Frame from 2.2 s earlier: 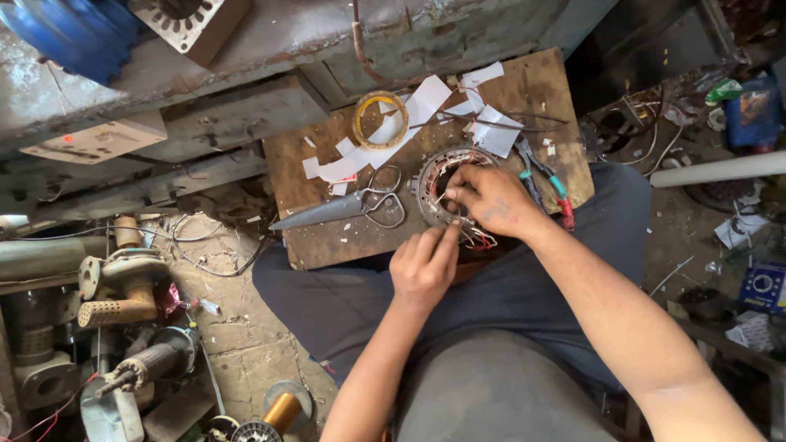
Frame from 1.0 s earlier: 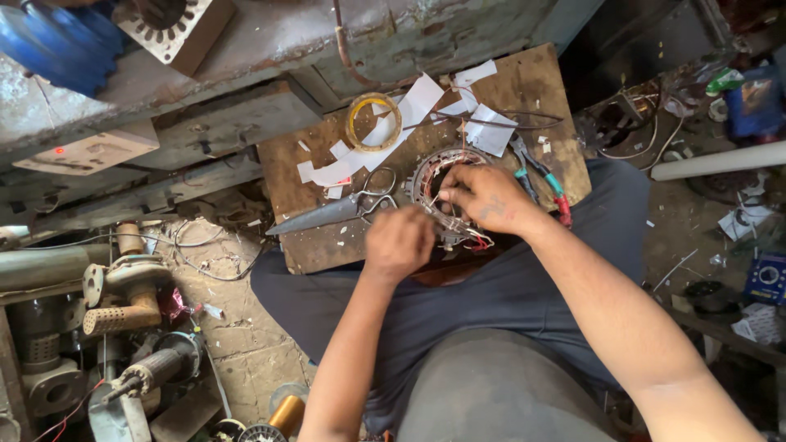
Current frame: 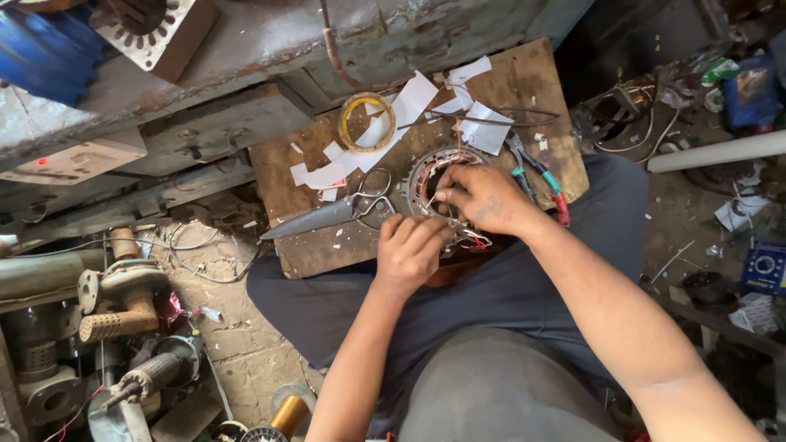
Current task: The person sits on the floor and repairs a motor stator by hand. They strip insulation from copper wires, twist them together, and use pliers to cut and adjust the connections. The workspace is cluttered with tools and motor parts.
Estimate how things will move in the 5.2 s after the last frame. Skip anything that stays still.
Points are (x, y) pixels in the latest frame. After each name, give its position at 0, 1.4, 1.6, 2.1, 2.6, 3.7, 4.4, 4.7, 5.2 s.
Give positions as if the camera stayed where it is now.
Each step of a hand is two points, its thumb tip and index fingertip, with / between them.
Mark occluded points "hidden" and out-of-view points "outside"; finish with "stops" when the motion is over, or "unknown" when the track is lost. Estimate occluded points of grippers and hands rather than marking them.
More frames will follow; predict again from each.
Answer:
red and white stator lead wires: (467, 231) (449, 218) (459, 231) (455, 230) (455, 223) (472, 237) (440, 236) stops
left hand: (437, 233)/(448, 228) (438, 225)/(438, 222) (433, 223)/(430, 211) (455, 236)/(416, 177) (453, 236)/(427, 164) (453, 220)/(453, 217) (397, 201)/(407, 200) (434, 238)/(416, 228) (446, 242)/(440, 243)
right hand: (440, 196)/(444, 193) (450, 197)/(451, 200) (445, 201)/(446, 209) (442, 195)/(433, 182) (461, 178)/(448, 180) (560, 221)/(550, 239) (463, 230)/(441, 215) (450, 236)/(440, 199) (454, 240)/(439, 227)

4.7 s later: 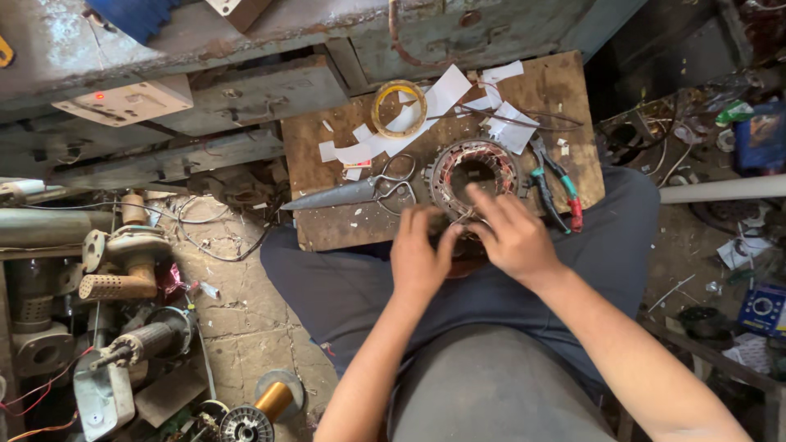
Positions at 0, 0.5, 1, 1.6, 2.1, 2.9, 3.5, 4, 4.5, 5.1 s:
grey metal drawer: (255, 96) (255, 96) (255, 96) (225, 161) (293, 116) stops
light blue printed paper: hidden hidden hidden (242, 127) (242, 127) (130, 16) hidden hidden hidden hidden
red and white stator lead wires: (465, 225) (466, 227) (462, 221) (462, 239) (465, 237) (467, 227) (480, 213) (520, 241) (509, 221) (482, 222)
left hand: (456, 227)/(440, 215) (467, 232)/(460, 233) (299, 141)/(269, 123) (300, 173)/(263, 179) (275, 166)/(266, 180) outside unknown
right hand: (472, 226)/(469, 187) (476, 230)/(465, 214) (467, 215)/(473, 214) (468, 209)/(474, 209) (465, 207)/(471, 205) (472, 218)/(477, 213) (485, 201)/(488, 197) (539, 201)/(527, 202) (525, 199)/(513, 203) (495, 227)/(505, 225)

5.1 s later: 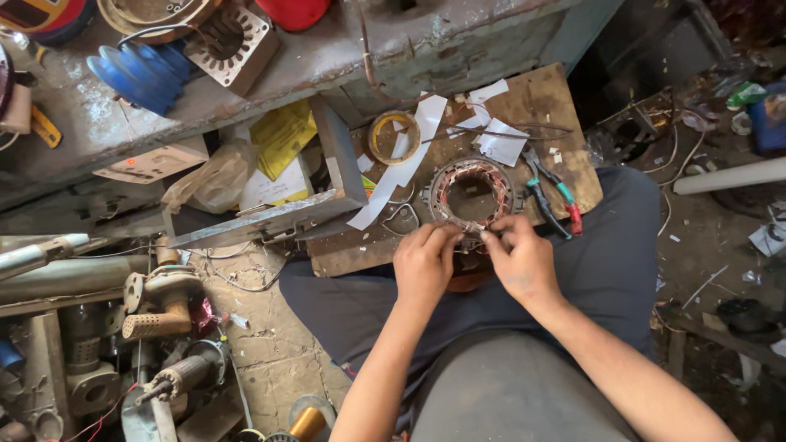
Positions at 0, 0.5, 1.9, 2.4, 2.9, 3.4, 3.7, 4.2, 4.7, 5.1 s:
red and white stator lead wires: (473, 231) (474, 238) hidden (479, 231) (478, 230) (477, 239) (481, 241) (480, 234) (493, 235) (493, 234)
left hand: (457, 235)/(454, 232) (466, 242)/(458, 242) (484, 238)/(478, 228) (469, 233)/(470, 226) (472, 235)/(469, 227) (466, 238)/(464, 232) (464, 220)/(464, 210) (475, 221)/(469, 208) (471, 215)/(468, 204) (465, 223)/(462, 221)
right hand: (487, 234)/(497, 232) (486, 236)/(487, 228) (479, 246)/(480, 234) (482, 235)/(487, 232) (483, 236)/(484, 227) (481, 243)/(479, 242) (476, 246)/(484, 247) (483, 242)/(479, 233) (487, 255)/(482, 239) (492, 275)/(480, 243)

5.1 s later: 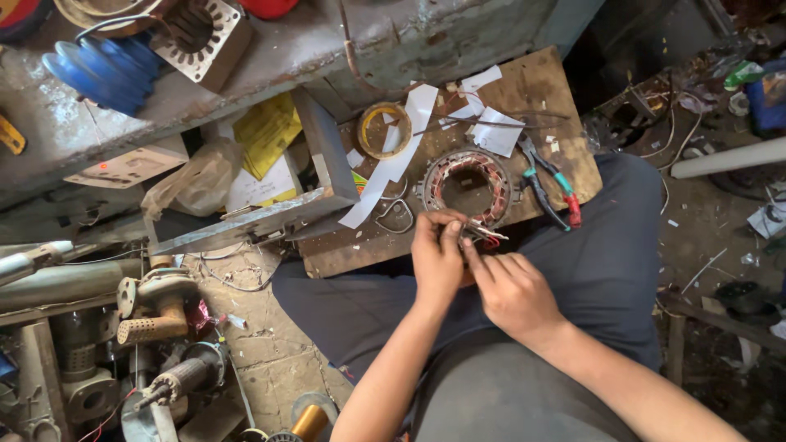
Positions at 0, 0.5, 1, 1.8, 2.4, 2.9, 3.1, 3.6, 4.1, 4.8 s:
red and white stator lead wires: (483, 233) (467, 227) (459, 231) (458, 235) (467, 226) (460, 236) (460, 233) (454, 233) (452, 234) (460, 243)
left hand: (454, 222)/(451, 221) (454, 227)/(452, 227) (450, 241)/(446, 226) (452, 256)/(445, 236) (456, 221)/(440, 191) (459, 238)/(458, 234) (459, 238)/(457, 232) (454, 238)/(448, 232) (454, 239)/(446, 235) (460, 244)/(451, 244)
right hand: (483, 275)/(469, 243) (477, 233)/(472, 217) (469, 229)/(470, 219) (469, 233)/(469, 222) (482, 247)/(468, 236) (481, 251)/(469, 239) (480, 250)/(469, 237) (465, 239)/(467, 228) (467, 240)/(463, 228) (471, 233)/(469, 225)

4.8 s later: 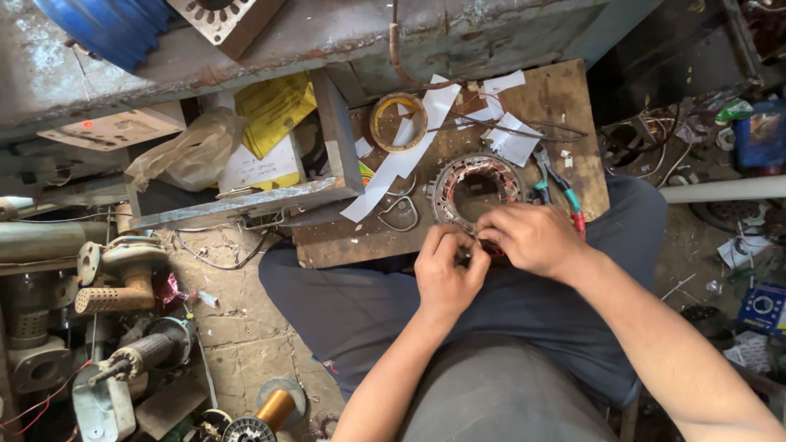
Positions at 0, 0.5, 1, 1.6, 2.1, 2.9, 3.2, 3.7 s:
pliers with green and red handles: (556, 188) (556, 188) (556, 188) (553, 182) (546, 269) (496, 268) (489, 266) (507, 286)
red and white stator lead wires: (479, 242) (489, 235) (494, 238) (491, 239) (495, 237) (490, 236) stops
left hand: (475, 243)/(467, 242) (478, 244)/(470, 243) (478, 233)/(472, 232) (476, 240)/(460, 221) (466, 237)/(459, 234) (461, 240)/(458, 238) (459, 242)/(459, 240) (434, 233)/(438, 226)
right hand: (487, 232)/(486, 224) (490, 213)/(486, 206) (488, 211)/(500, 208) (538, 215)/(564, 198) (537, 287)/(541, 280) (503, 301)/(491, 293) (489, 301)/(493, 292) (501, 308)/(501, 307)

